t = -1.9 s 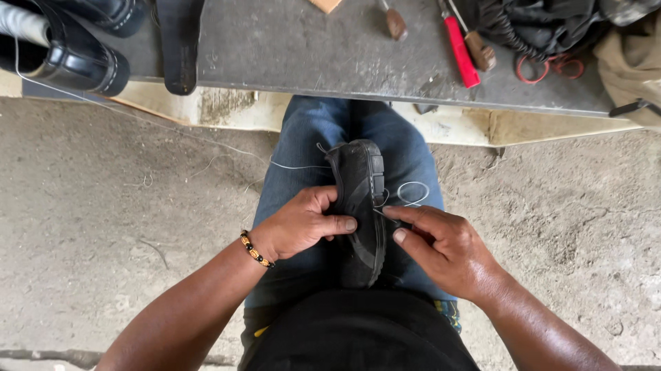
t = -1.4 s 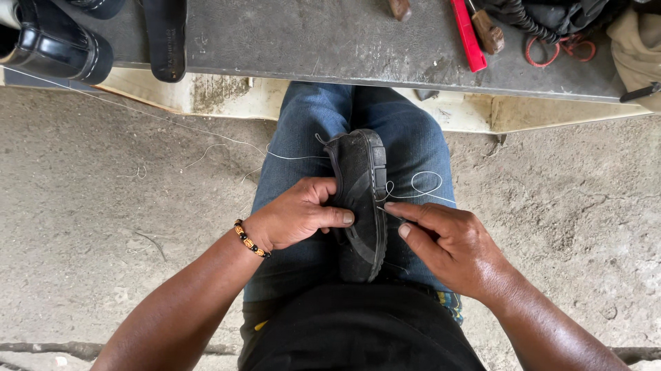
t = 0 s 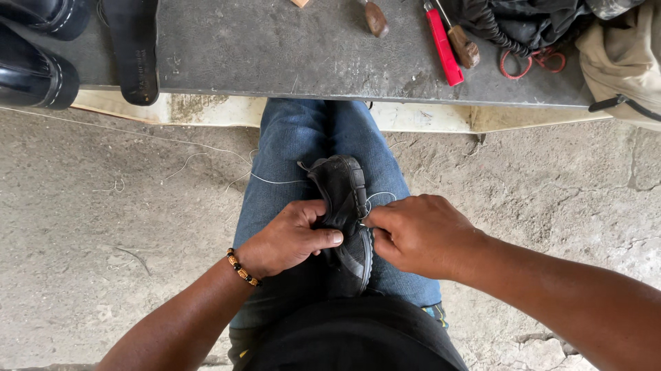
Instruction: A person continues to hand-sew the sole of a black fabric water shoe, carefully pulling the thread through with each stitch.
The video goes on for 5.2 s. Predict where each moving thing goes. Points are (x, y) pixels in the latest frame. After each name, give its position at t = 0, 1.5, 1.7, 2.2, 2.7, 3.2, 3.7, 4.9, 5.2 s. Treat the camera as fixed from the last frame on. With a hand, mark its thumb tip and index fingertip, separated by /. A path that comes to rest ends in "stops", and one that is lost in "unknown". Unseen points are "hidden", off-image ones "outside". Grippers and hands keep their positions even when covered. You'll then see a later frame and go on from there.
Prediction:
black fabric water shoe: (346, 218) (403, 241) (402, 241) (382, 231) (398, 236) (399, 236) (388, 230) (393, 237) (392, 235)
sewing awl with red and black handle: (367, 222) (440, 224) (438, 225) (417, 219) (426, 223) (432, 217) (424, 210) (435, 223) (440, 219)
white sewing thread: (279, 182) (361, 213) (358, 202) (264, 186) (268, 188) (277, 189) (282, 189) (288, 190) (292, 189)
left hand: (346, 242)/(337, 241) (348, 221)/(349, 213) (324, 194)/(326, 194) (373, 210)/(383, 206) (377, 221)/(386, 220) (376, 219)/(393, 220) (375, 216)/(383, 204) (383, 210)/(364, 172) (379, 210)/(364, 170)
right hand: (378, 238)/(384, 239) (430, 234)/(438, 235) (429, 237)/(434, 228) (414, 231)/(414, 227) (423, 232)/(433, 230) (424, 228)/(427, 228) (414, 227)/(422, 219) (428, 236)/(425, 222) (435, 230)/(429, 217)

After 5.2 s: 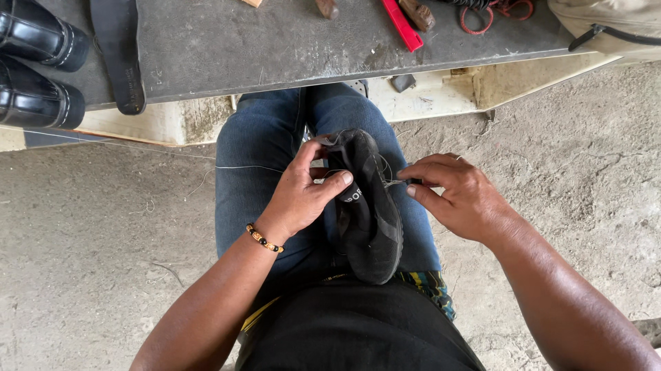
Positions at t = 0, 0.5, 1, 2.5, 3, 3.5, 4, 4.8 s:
black fabric water shoe: (369, 205) (370, 205) (369, 204) (363, 204) (364, 204) (363, 205) (358, 203) (347, 206)
sewing awl with red and black handle: (412, 181) (416, 186) (417, 188) hidden (436, 161) (411, 188) (397, 187) (394, 224)
white sewing thread: (258, 168) (260, 168) (259, 168) (398, 168) (396, 167) (254, 167) (320, 174) (248, 172)
left hand: (350, 181)/(335, 146) (349, 183)/(334, 144) (344, 185)/(329, 127) (330, 195)/(331, 139) (334, 190)/(315, 140) (338, 191)/(324, 192) (294, 174)/(266, 191) (329, 195)/(337, 186)
right hand: (408, 193)/(401, 181) (410, 197)/(403, 186) (416, 199)/(404, 196) (622, 175)/outside (519, 118)/(488, 103) (380, 200)/(396, 178) (376, 199)/(397, 198) (363, 237)/(378, 225)

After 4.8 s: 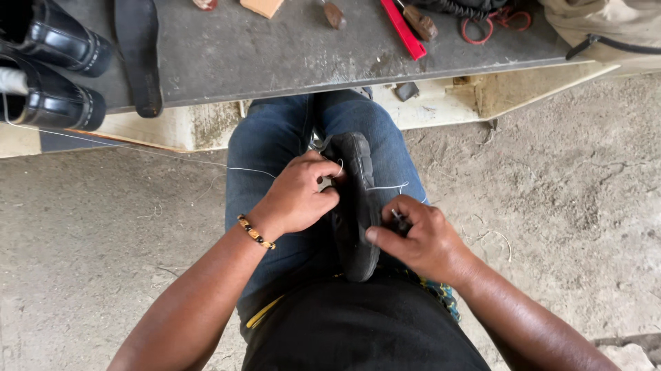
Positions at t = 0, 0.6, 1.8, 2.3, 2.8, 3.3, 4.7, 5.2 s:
black fabric water shoe: (355, 204) (353, 204) (304, 202) (300, 202) (314, 199) (315, 198) (315, 201) (326, 199)
sewing awl with red and black handle: (401, 223) (400, 230) (365, 227) (357, 228) (374, 217) (355, 206) (330, 198) (356, 193)
white sewing thread: (258, 171) (256, 174) (373, 194) (248, 178) stops
left hand: (338, 193)/(345, 185) (333, 221)/(333, 199) (279, 231)/(283, 215) (290, 244)/(302, 202) (315, 228)/(326, 190) (315, 218)/(324, 196) (317, 226)/(319, 218) (317, 201)/(321, 191)
right hand: (371, 234)/(385, 223) (374, 238)/(387, 227) (345, 240)/(351, 224) (338, 239)/(345, 224) (363, 228)/(363, 217) (353, 215)/(339, 195) (345, 209)/(352, 214) (359, 206)/(358, 199)

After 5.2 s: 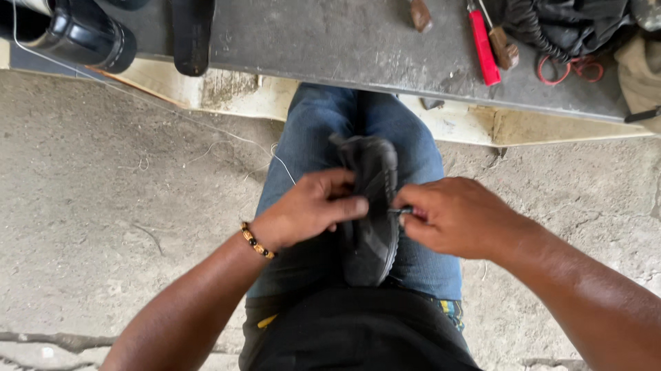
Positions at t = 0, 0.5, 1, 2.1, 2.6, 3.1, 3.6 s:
black fabric water shoe: (371, 209) (379, 208) (377, 210) (357, 210) (334, 215) (328, 211) (317, 215)
sewing awl with red and black handle: (405, 210) (418, 210) (411, 215) (408, 209) (414, 197) (370, 212) (361, 217)
white sewing thread: (285, 168) (349, 166) (254, 136) (386, 196) (366, 203) (252, 183) (343, 202)
left hand: (365, 211)/(363, 197) (323, 151)/(330, 158) (363, 201)/(373, 200) (342, 213)/(333, 219) (322, 218)/(302, 219) (174, 164)/(176, 148) (289, 197)/(286, 188)
right hand: (407, 224)/(404, 216) (416, 224)/(416, 211) (403, 224)/(413, 218) (376, 226)/(403, 216) (403, 217)/(402, 211) (336, 230)/(361, 215) (333, 234)/(349, 217)

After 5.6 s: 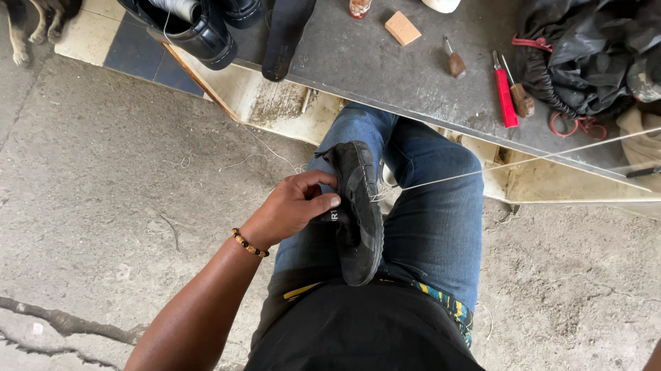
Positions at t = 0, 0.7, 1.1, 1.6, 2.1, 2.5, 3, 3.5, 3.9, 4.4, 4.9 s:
sewing awl with red and black handle: hidden (410, 210) (390, 212) (388, 215) (388, 217) (383, 221) (390, 230) (447, 220) (402, 228) (401, 227) (382, 218)
white sewing thread: (444, 180) (391, 195) (324, 180) (327, 174) (337, 183) (337, 188) (456, 180) stops
left hand: (337, 200)/(342, 190) (338, 202)/(336, 202) (303, 184)/(279, 193) (308, 177)/(300, 182) (342, 216)/(341, 207) (334, 223)/(343, 209) (346, 252)/(374, 209) (358, 237)/(365, 219) (357, 238)/(365, 221) (357, 238)/(364, 221) (354, 239)/(366, 229)
right hand: (647, 187)/(612, 177) (402, 218)/(396, 203) (359, 217)/(387, 221) (362, 218)/(382, 207) (359, 223)/(375, 213) (361, 224)/(379, 217) (368, 229)/(385, 221) (437, 228)/(427, 212) (402, 238)/(386, 217) (403, 235)/(386, 218) (402, 238)/(406, 242)

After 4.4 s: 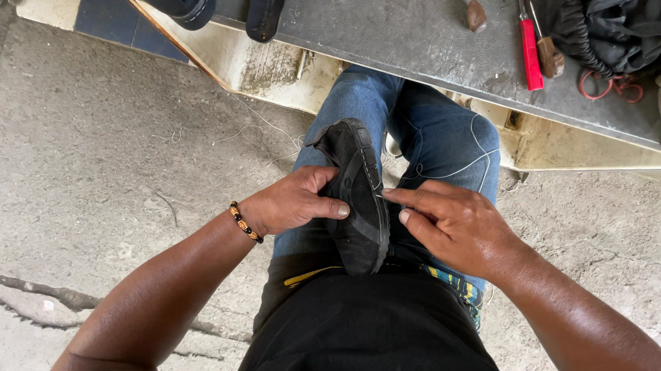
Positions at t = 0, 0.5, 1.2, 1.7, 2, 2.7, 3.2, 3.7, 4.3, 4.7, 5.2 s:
sewing awl with red and black handle: (405, 207) (383, 197) (375, 198) (375, 197) (378, 202) (384, 183) (386, 185) (382, 184) (383, 187) (393, 186) (410, 184)
white sewing thread: (465, 168) (465, 168) (465, 168) (465, 168) (465, 168) (271, 154) (301, 173) (243, 132) (242, 142) (240, 143) (391, 176)
left hand: (357, 220)/(364, 200) (353, 222)/(366, 208) (358, 219)/(357, 209) (359, 220)/(356, 209) (358, 223)/(359, 208) (264, 165)/(272, 150) (280, 164)/(290, 167) (334, 170)/(344, 167) (334, 191)/(345, 196) (327, 187)/(333, 193) (354, 186)/(342, 169)
right hand: (407, 216)/(387, 198) (405, 219)/(410, 223) (392, 220)/(398, 216) (391, 218)/(395, 212) (386, 218)/(384, 206) (380, 196)/(389, 193) (383, 198)/(389, 195) (379, 196)/(393, 199) (381, 200)/(392, 201) (382, 199)/(397, 201) (381, 202)/(410, 189)

